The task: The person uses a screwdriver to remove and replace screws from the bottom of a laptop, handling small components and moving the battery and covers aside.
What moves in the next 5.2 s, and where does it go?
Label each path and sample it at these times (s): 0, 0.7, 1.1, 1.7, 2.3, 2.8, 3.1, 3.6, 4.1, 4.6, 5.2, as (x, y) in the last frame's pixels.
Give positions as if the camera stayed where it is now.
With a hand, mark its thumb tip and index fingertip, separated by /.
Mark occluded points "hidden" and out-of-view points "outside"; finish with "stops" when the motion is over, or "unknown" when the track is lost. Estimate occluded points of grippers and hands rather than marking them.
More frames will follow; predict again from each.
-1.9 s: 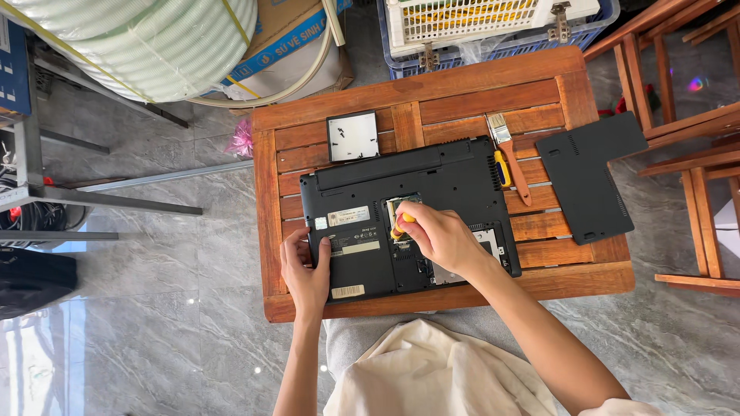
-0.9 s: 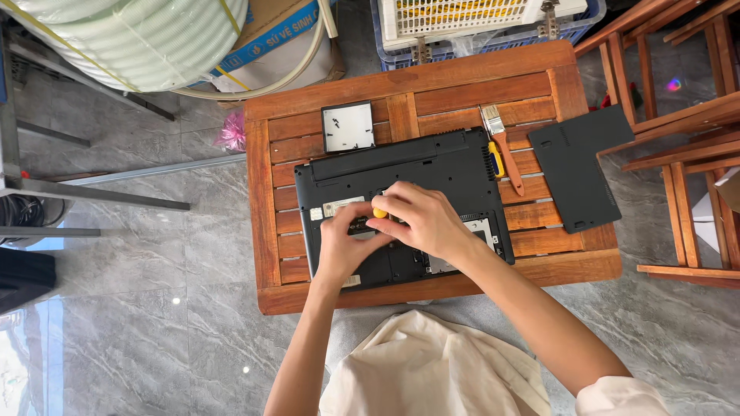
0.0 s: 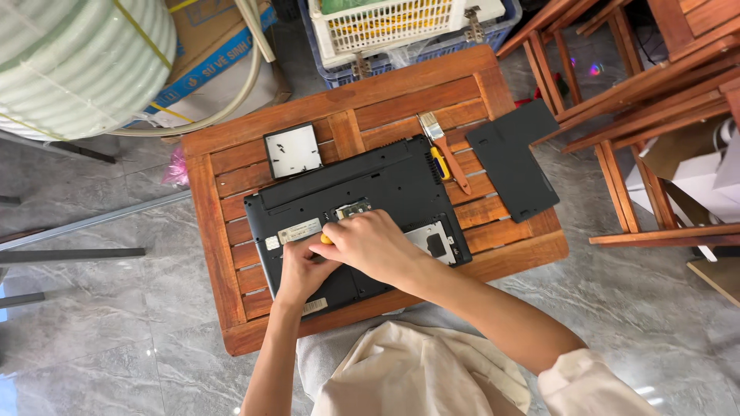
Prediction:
red and yellow screwdriver: (326, 238) hidden hidden (333, 234) (368, 206) (399, 181) (460, 181) (465, 185) (455, 181) (453, 178) (442, 187)
black laptop: (356, 229) (356, 229) (356, 229) (356, 229) (356, 229) (356, 229) (357, 231) (355, 228) (347, 229) (338, 226) (338, 232)
left hand: (344, 250)/(329, 259) (342, 254)/(324, 261) (344, 247)/(332, 257) (349, 246)/(341, 247) (341, 251)/(348, 244) (279, 248)/(259, 228) (292, 276)/(260, 263) (287, 275)/(259, 261) (278, 279)/(249, 264) (364, 265)/(334, 233) (406, 262)/(377, 220)
right hand: (318, 243)/(338, 240) (335, 251)/(334, 252) (319, 247)/(337, 240) (333, 240)/(338, 235) (316, 228)/(352, 237) (422, 171)/(414, 171) (477, 180)/(451, 182) (481, 177)/(453, 179) (467, 181)/(446, 181) (463, 179)/(441, 183) (450, 192)/(439, 190)

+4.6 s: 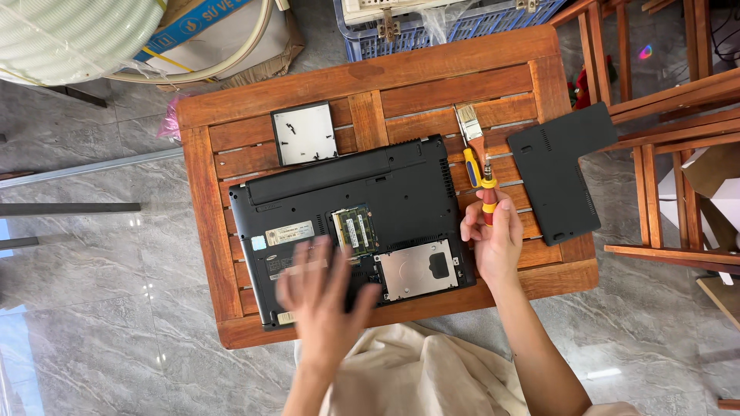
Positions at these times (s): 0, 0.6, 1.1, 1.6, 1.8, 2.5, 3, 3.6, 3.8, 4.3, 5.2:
red and yellow screwdriver: (489, 196) (473, 205) (491, 203) (481, 209) (480, 209) (476, 207) (450, 240) (456, 197) (456, 199) (474, 194) (488, 196)
left hand: (375, 282)/(346, 247) (422, 284)/(396, 237) (423, 290)/(361, 233) (411, 294)/(363, 240) (303, 203)/(309, 204) (285, 137)/(283, 140) (334, 232)/(346, 224) (285, 147)/(286, 144) (290, 141)/(292, 134) (320, 144)/(321, 141) (310, 224)/(312, 216)
right hand: (501, 200)/(473, 199) (483, 214)/(469, 205) (505, 211)/(479, 204) (490, 215)/(474, 209) (490, 213)/(471, 209) (485, 212)/(469, 207) (455, 257)/(459, 231) (461, 205)/(459, 193) (462, 204)/(460, 193) (481, 199)/(474, 188) (496, 203)/(488, 194)

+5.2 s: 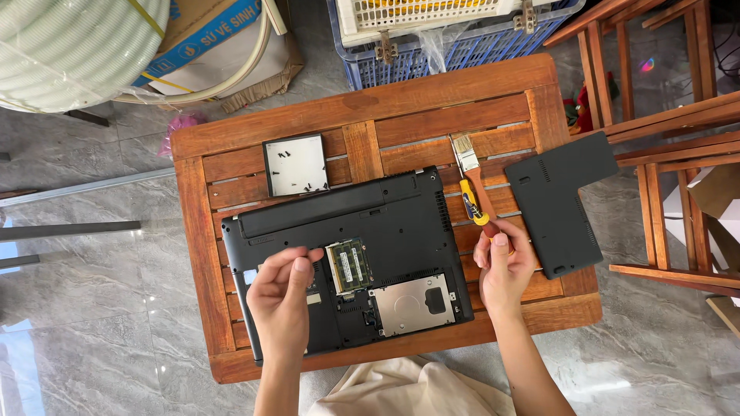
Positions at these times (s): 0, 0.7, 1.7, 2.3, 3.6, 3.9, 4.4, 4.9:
red and yellow screwdriver: (488, 228) (484, 228) (453, 342) (446, 345) (499, 295) (490, 285) (491, 283) (478, 287)
small black screw: hidden (340, 263) (392, 324) (389, 321) (450, 287) (445, 278) stops
left hand: (304, 261)/(306, 252) (328, 268)/(331, 258) (378, 321)/(390, 309) (381, 322)/(391, 311) (361, 293)/(365, 279) (364, 295)/(369, 282) stops
right hand: (495, 236)/(487, 225) (490, 237)/(485, 227) (459, 347)/(459, 329) (451, 353)/(453, 335) (499, 290)/(499, 290) (488, 280)/(490, 279) (484, 279)/(487, 279) (471, 282)/(475, 283)

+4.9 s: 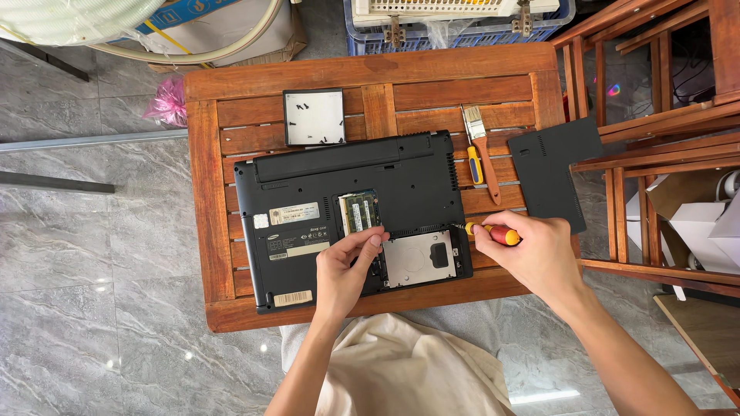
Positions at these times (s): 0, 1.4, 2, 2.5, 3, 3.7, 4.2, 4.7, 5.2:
red and yellow screwdriver: (486, 231) (480, 232) (464, 217) (475, 205) (470, 211) (464, 217) (470, 215) hidden hidden
left hand: (378, 238)/(383, 229) (403, 245)/(414, 240) (466, 231)/(464, 221) (468, 230)/(471, 215) (461, 240)/(466, 215) (457, 228)/(459, 222) (462, 229)/(470, 212) (465, 227)/(467, 221) (463, 237)/(467, 224)
right hand: (480, 227)/(483, 228) (475, 227)/(479, 232) (470, 223)/(458, 207) (454, 209)/(493, 213) (456, 223)/(460, 211) (471, 217)/(475, 216) (450, 231)/(463, 216) (459, 212)/(482, 218) (449, 217)/(483, 233)

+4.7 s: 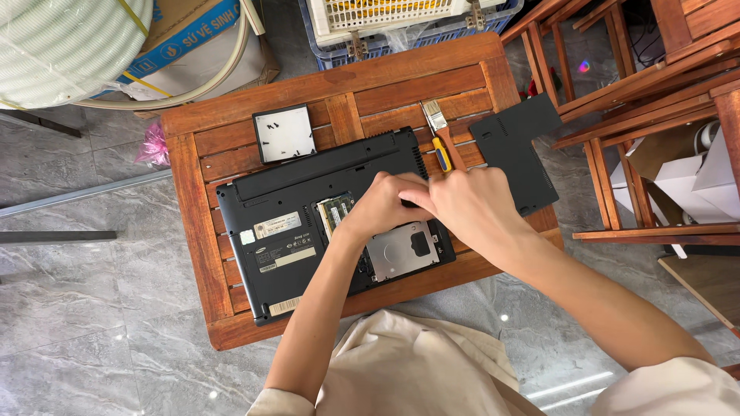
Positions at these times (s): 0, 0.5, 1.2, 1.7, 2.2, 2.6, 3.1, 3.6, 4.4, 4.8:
red and yellow screwdriver: hidden hidden (430, 207) (430, 208) (432, 208) (433, 208) (431, 209) (429, 210) (439, 215) (448, 230)
left hand: (437, 214)/(438, 209) (435, 224)/(436, 211) (430, 218)/(441, 197) (430, 220)/(435, 198) (427, 222)/(429, 210) (429, 220)/(434, 207) (422, 222)/(432, 207) (429, 221)/(436, 208) (252, 141)/(257, 132) (259, 136)/(264, 129)
right hand: (424, 200)/(447, 202) (417, 206)/(451, 216) (444, 198)/(456, 202) (440, 214)/(436, 212) (419, 206)/(458, 217) (445, 211)/(446, 212) (422, 194)/(457, 219) (438, 216)/(442, 216) (439, 201)/(476, 235) (471, 225)/(470, 239)

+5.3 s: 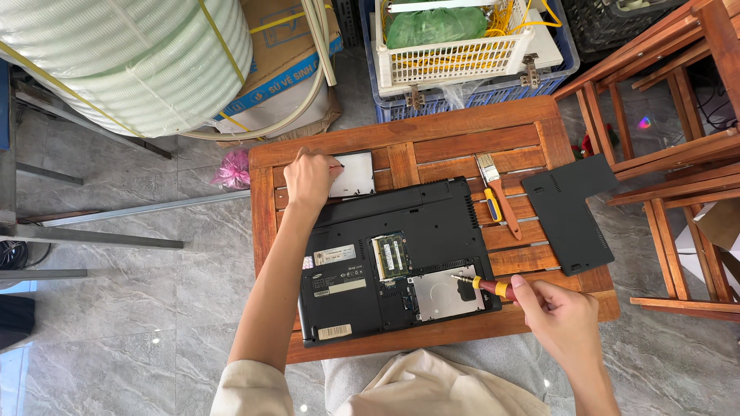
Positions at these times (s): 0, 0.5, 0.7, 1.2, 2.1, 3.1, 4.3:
red and yellow screwdriver: (489, 287) (489, 269) (488, 261) (445, 256) (460, 256) (505, 271) (526, 316)
small black screw: hidden hidden hidden (396, 225) (407, 233) (443, 247) (491, 315)
left hand: (337, 172)/(336, 171) (325, 169)/(330, 161) (340, 170)/(348, 174) (381, 222)/(391, 211) (396, 230)/(412, 227) (395, 236)/(403, 218) (411, 262)/(419, 257)
right hand: (513, 281)/(509, 306) (515, 277)/(512, 279) (510, 275)/(509, 261) (467, 275)/(469, 257) (485, 274)/(484, 257) (532, 290)/(532, 266) (539, 320)/(540, 314)

